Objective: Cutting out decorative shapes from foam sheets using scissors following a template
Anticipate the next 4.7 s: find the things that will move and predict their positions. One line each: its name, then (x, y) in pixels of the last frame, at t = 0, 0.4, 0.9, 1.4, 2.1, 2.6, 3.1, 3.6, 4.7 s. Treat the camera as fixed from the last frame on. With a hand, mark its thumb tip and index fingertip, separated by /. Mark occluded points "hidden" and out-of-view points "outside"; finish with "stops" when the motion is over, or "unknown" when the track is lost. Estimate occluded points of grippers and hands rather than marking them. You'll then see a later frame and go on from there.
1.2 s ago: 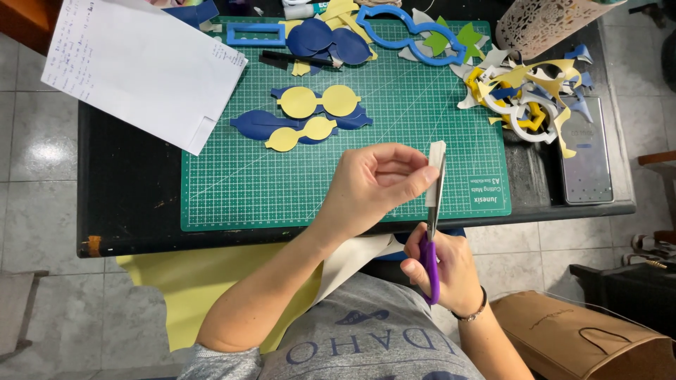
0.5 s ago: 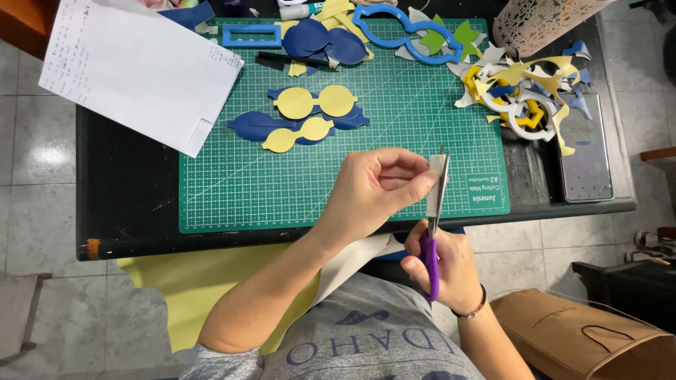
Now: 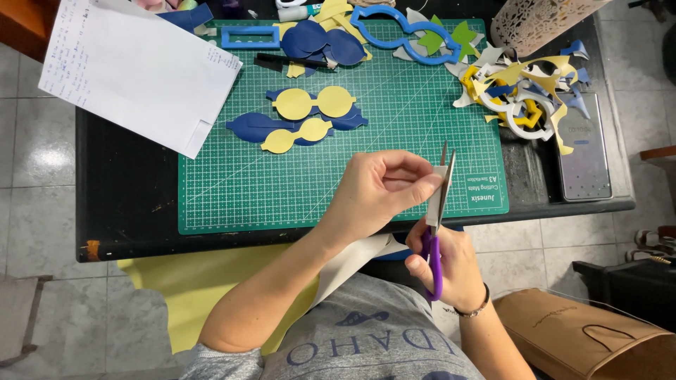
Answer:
purple-handled scissors: (435, 230) (437, 226) (448, 210) (479, 180) (527, 170) (518, 170) (377, 180) stops
small pale foam strip: (435, 194) (437, 197) (442, 181) (368, 216) (310, 128) (263, 55) (196, 190) (205, 205) (270, 207)
long navy foam bow shape: (279, 126) (279, 126) (279, 126) (279, 126) (279, 126) (279, 126) (279, 126) (270, 133) (275, 144)
left hand: (435, 186)/(435, 177) (440, 188)/(438, 180) (444, 166)/(440, 163) (372, 209)/(373, 202) (287, 93)/(284, 107) (262, 62)/(257, 59) (198, 192)/(192, 193) (204, 208)/(196, 211) (272, 210)/(266, 213)
right hand: (403, 257)/(416, 252) (407, 253)/(419, 251) (421, 229)/(423, 242) (443, 194)/(464, 186) (493, 177)/(518, 191) (479, 193)/(515, 183) (313, 143)/(310, 138) (261, 141)/(268, 128) (302, 156)/(301, 138)

